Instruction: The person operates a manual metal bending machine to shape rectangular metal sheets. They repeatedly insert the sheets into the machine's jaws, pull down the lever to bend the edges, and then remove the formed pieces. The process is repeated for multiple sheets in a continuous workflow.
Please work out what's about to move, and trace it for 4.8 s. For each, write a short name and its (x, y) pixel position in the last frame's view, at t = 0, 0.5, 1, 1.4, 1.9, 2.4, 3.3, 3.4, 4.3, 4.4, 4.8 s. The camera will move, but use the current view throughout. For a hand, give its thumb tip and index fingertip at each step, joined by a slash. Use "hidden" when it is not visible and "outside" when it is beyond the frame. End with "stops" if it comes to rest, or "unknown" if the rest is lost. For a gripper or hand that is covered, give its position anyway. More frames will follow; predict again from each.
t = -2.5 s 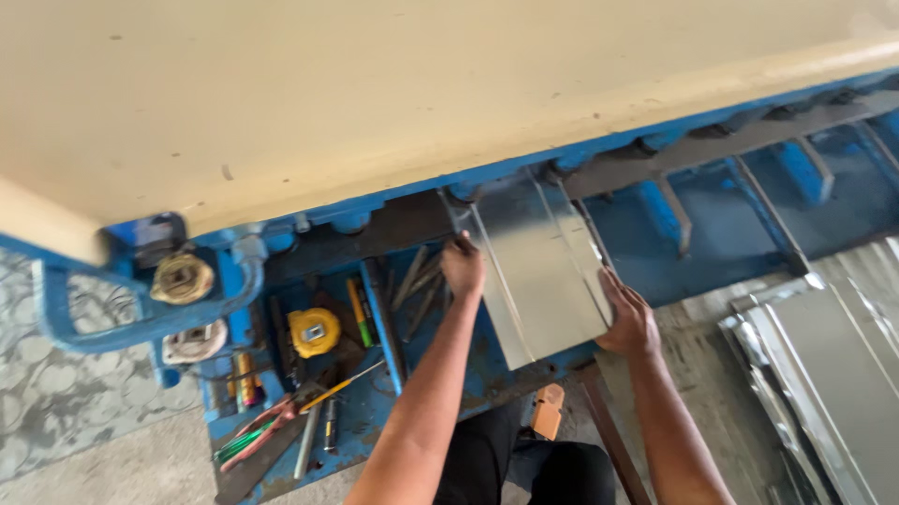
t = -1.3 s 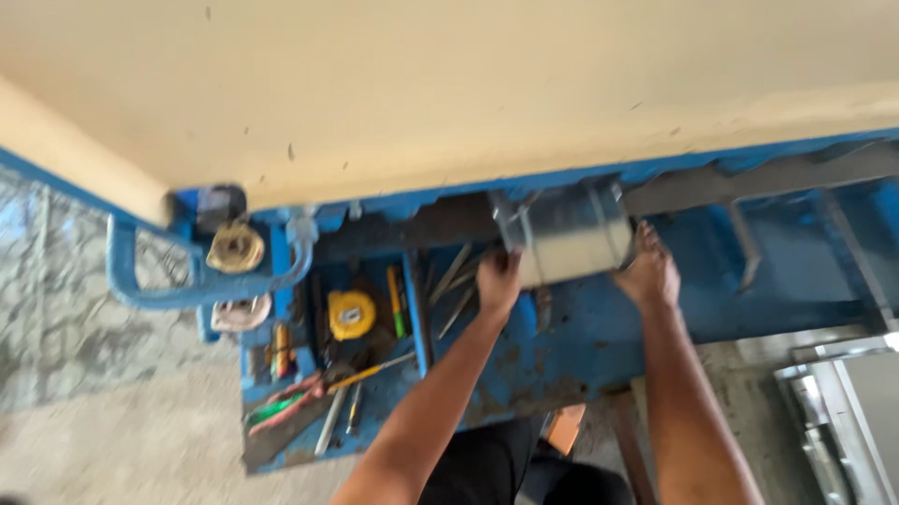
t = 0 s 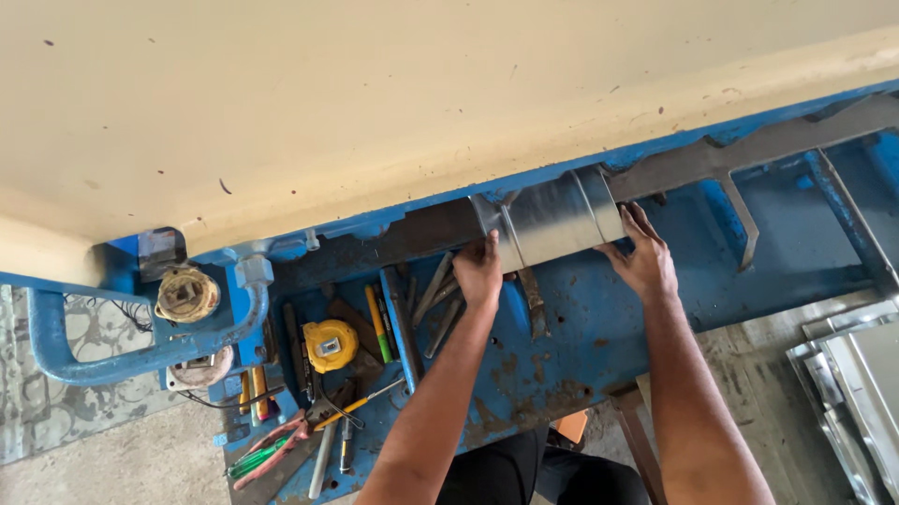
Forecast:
left hand: (493, 231)/(497, 242) (492, 232)/(495, 249) (487, 234)/(483, 248) (486, 233)/(490, 247) (485, 235)/(484, 247) (489, 233)/(494, 247) (488, 231)/(486, 247) (488, 232)/(490, 252) (489, 233)/(493, 255) (486, 234)/(492, 254) (455, 237)/(496, 257)
right hand: (596, 244)/(623, 205) (595, 244)/(622, 203) (589, 249)/(618, 204) (587, 251)/(616, 206) (588, 251)/(615, 207) (588, 250)/(612, 208) (590, 248)/(614, 216) (590, 249)/(613, 216) (558, 271)/(565, 245) (555, 269)/(562, 247) (543, 202)/(560, 197)

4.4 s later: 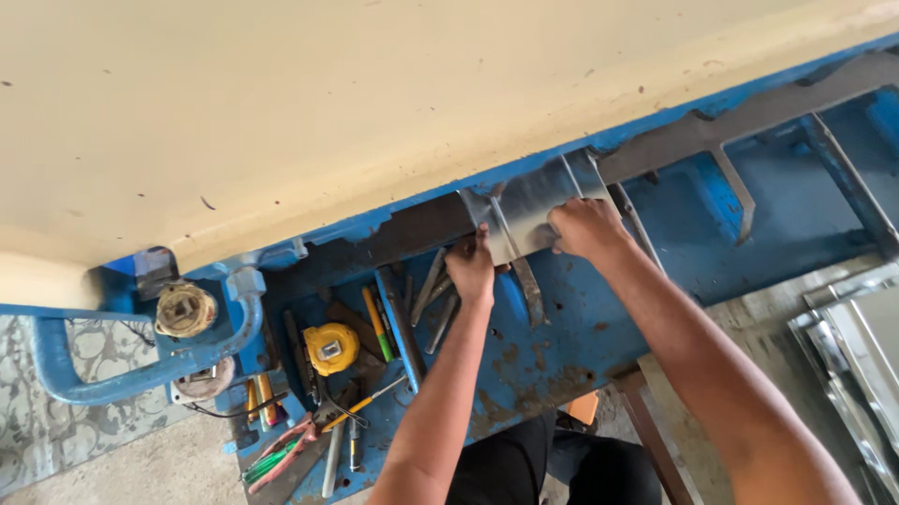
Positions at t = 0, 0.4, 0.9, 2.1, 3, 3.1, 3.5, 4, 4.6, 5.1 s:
long ribbed metal sheet: (871, 358) (871, 358) (871, 358) outside outside outside outside outside outside (627, 493)
left hand: (484, 225)/(491, 244) (453, 230)/(496, 247) (486, 247)/(506, 273) outside (609, 439)/(612, 450) (575, 388)/(575, 400) (502, 284)/(498, 293) (489, 284)/(485, 275) (494, 232)/(496, 241) (491, 230)/(498, 246)
right hand: (557, 255)/(563, 231) (539, 188)/(556, 182) (782, 399)/(791, 403) (645, 488)/(662, 472) outside outside outside outside outside outside

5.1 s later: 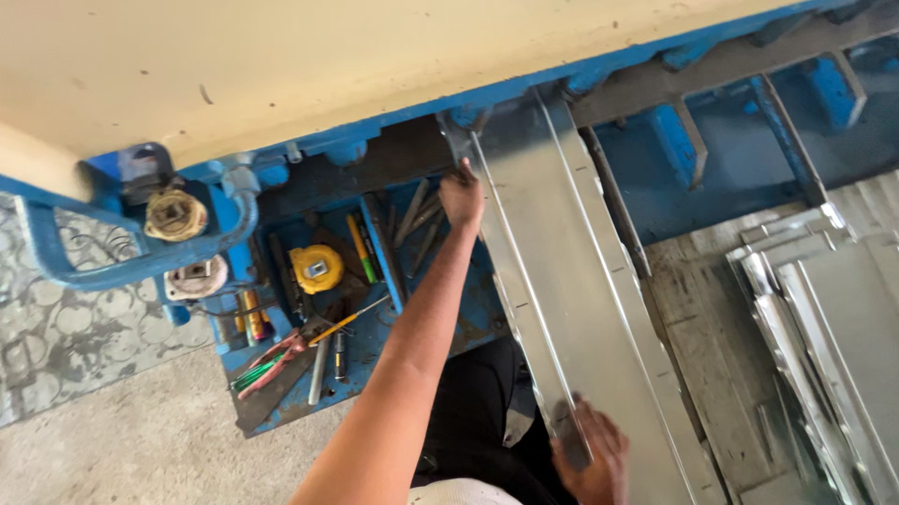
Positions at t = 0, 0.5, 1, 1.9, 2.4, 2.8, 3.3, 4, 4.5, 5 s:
right hand: (560, 439)/(578, 408) (633, 308)/(648, 290) (622, 267)/(650, 246) (689, 370)/(703, 378) (679, 402)/(691, 417) (685, 396)/(694, 404) (683, 394)/(707, 368) (629, 258)/(646, 241) (638, 255)/(645, 240) (635, 253)/(643, 242)

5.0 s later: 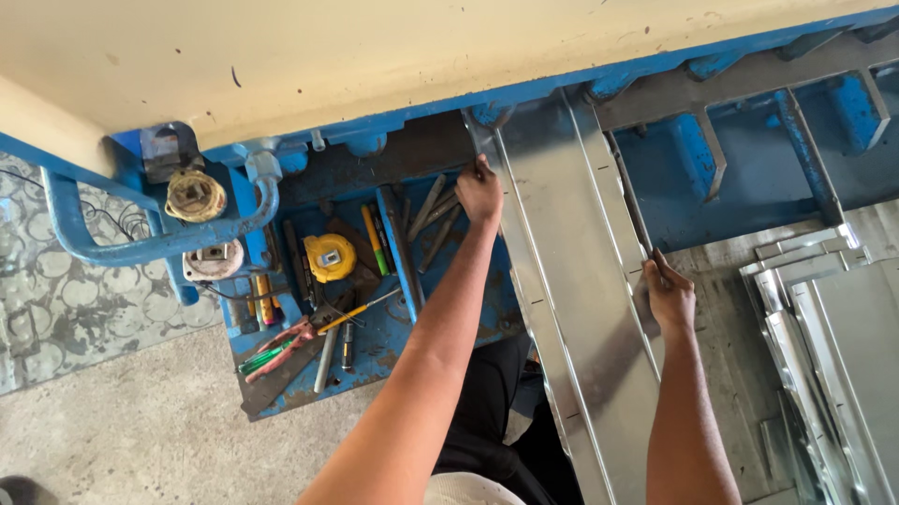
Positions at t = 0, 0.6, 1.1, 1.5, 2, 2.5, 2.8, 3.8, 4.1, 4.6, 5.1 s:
right hand: (648, 263)/(656, 252) (646, 263)/(654, 253) (647, 262)/(651, 254) (702, 371)/(709, 378) (688, 433)/(701, 430) (702, 431)/(708, 419) (704, 431)/(711, 419) (697, 426)/(702, 417) (697, 433)/(707, 437) (704, 431)/(717, 440) (704, 428)/(712, 426)

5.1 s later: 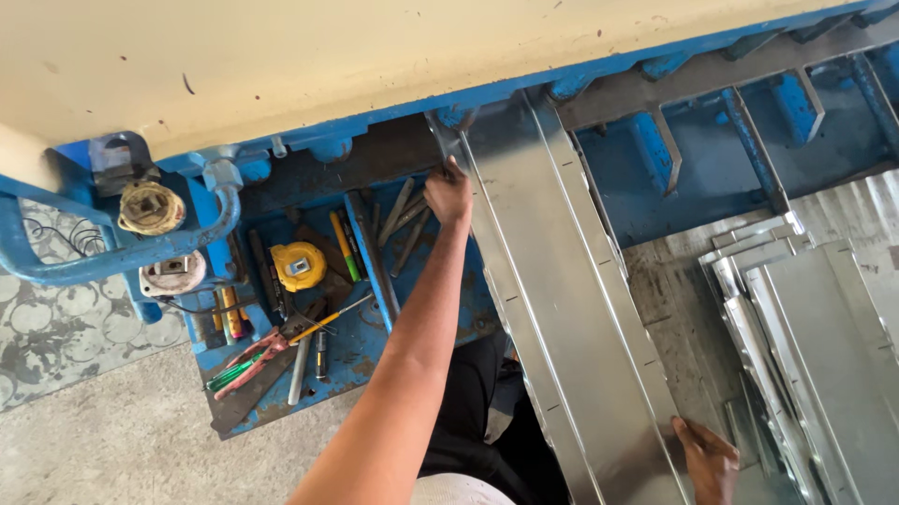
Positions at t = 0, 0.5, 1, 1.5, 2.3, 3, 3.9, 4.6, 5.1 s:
long ribbed metal sheet: (565, 302) (560, 304) (562, 294) (552, 290) (548, 281) (549, 282) (550, 288) (553, 291) (550, 299)
right hand: (675, 412)/(682, 410) (668, 413)/(677, 401) (685, 393)/(699, 383) (578, 182)/(586, 169) (575, 184)/(582, 163) stops

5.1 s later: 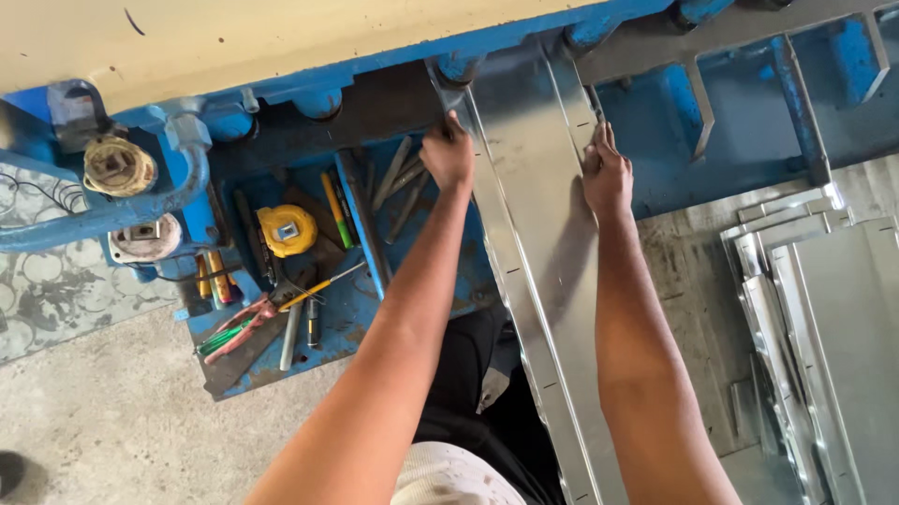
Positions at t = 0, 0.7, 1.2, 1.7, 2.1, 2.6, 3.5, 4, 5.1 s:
long ribbed metal sheet: (555, 274) (561, 280) (552, 270) (550, 273) (545, 263) (547, 254) (549, 256) (546, 257) (542, 264)
left hand: (452, 114)/(456, 131) (468, 147)/(444, 131) (497, 275)/(495, 281) (474, 230)/(470, 236) (461, 205)/(462, 216) (453, 166)/(458, 172) (446, 128)/(451, 133) stops
right hand: (593, 150)/(599, 126) (613, 192)/(635, 163) (608, 260)/(640, 231) (589, 209)/(652, 187) (573, 188)/(631, 147) (574, 142)/(588, 116) (580, 133)/(593, 115) stops

